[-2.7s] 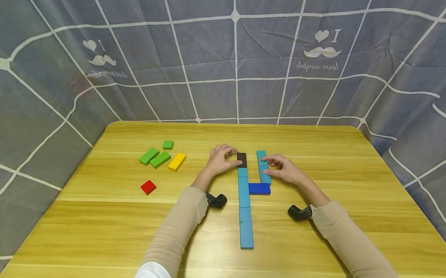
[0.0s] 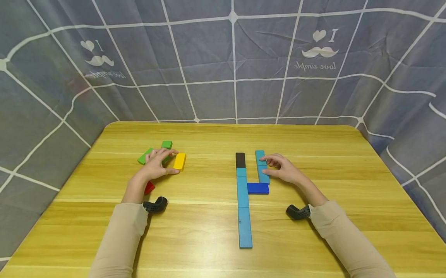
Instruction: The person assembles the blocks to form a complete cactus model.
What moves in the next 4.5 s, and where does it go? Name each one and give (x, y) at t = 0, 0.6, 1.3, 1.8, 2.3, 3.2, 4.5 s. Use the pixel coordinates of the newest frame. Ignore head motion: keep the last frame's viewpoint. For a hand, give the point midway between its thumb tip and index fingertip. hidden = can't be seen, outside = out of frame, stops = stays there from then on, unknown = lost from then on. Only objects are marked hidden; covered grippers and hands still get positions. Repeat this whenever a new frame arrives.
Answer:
yellow rectangular block: (180, 161) (189, 158) (219, 148) (229, 144) (234, 143) (239, 144) (240, 146)
left hand: (175, 162) (186, 160) (216, 149) (225, 145) (231, 143) (234, 142) (232, 140)

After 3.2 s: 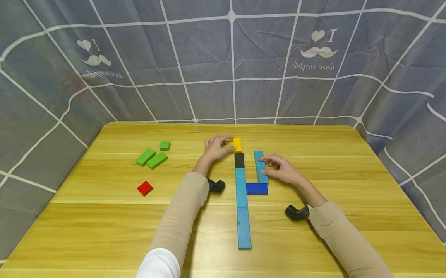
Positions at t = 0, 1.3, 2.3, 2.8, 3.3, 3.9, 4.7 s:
small red block: (145, 188) (145, 188) (145, 188) (145, 188) (145, 188) (149, 187) (198, 158)
left hand: (233, 142) (230, 140) (184, 166) (144, 177) (139, 186) (143, 188) (192, 159)

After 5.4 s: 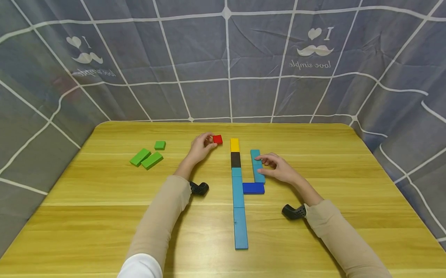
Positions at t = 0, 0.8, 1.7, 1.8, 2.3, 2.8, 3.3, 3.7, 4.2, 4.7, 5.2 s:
small red block: (217, 140) (227, 135) (231, 135) stops
left hand: (213, 140) (223, 134) (231, 137) (232, 137) (233, 138) (234, 138) (233, 138) (233, 138) (215, 134) (173, 149) (146, 162)

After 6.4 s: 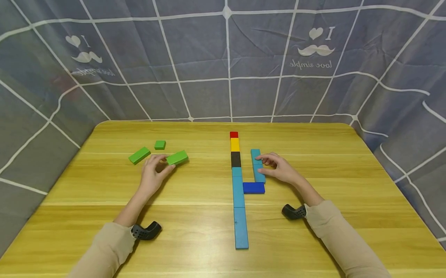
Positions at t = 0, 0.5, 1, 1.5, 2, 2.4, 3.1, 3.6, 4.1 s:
long green block: (177, 158) (214, 167) (222, 168) stops
left hand: (169, 161) (205, 167) (214, 168) (214, 169) (196, 158) (145, 152) (139, 157) (140, 156) (145, 154)

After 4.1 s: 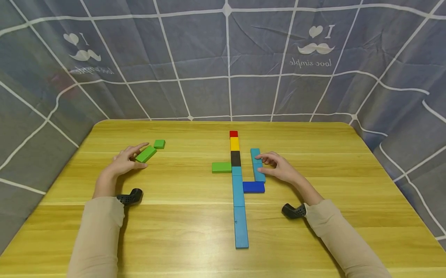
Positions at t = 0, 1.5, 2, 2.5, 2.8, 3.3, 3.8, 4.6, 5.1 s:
long green block: (146, 154) (145, 157) (154, 146) (201, 145) (210, 149) (212, 152) (213, 154) stops
left hand: (144, 153) (141, 157) (152, 147) (198, 146) (207, 149) (209, 152) (209, 151) (210, 152) (195, 141)

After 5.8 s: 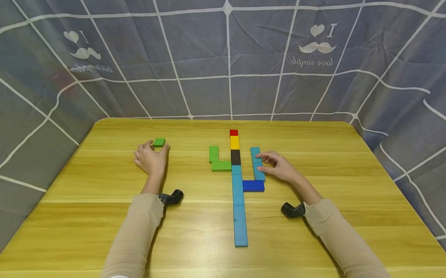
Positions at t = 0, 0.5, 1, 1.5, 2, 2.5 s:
small green square block: (159, 142) (161, 142) (178, 137) (204, 136) (213, 139) hidden
left hand: (157, 142) (158, 142) (175, 137) (199, 136) (209, 138) unknown

